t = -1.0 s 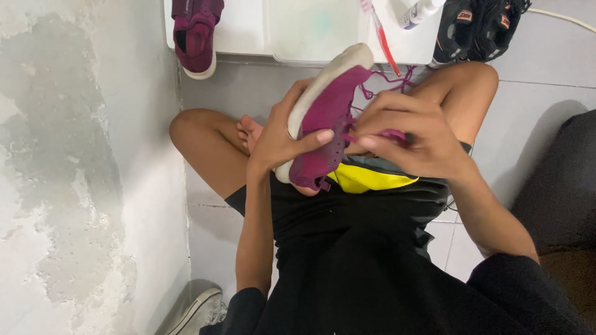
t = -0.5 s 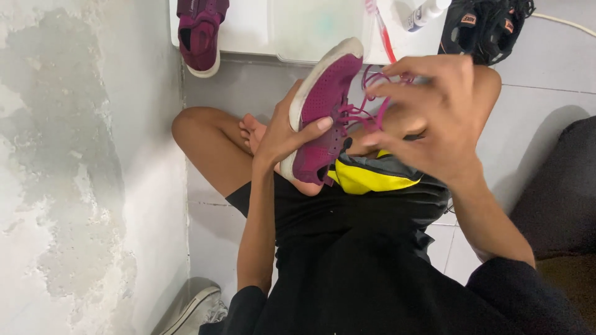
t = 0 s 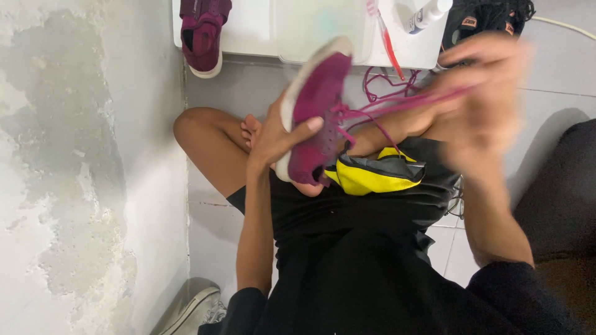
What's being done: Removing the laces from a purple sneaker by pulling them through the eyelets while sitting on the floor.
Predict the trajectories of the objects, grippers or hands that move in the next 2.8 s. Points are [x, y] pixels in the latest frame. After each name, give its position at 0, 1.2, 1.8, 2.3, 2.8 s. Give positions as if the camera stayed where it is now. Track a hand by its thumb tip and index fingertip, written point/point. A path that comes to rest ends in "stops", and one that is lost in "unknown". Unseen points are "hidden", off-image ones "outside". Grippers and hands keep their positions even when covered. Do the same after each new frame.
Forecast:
purple sneaker with white sole: [315, 112] [271, 113] [302, 115] [311, 112] [306, 101]
magenta shoelace: [382, 110] hidden [333, 124] [343, 139] [339, 139]
left hand: [321, 118]/[317, 81] [284, 108]/[270, 87] [300, 138]/[291, 91] [312, 134]/[298, 73] [314, 125]/[298, 64]

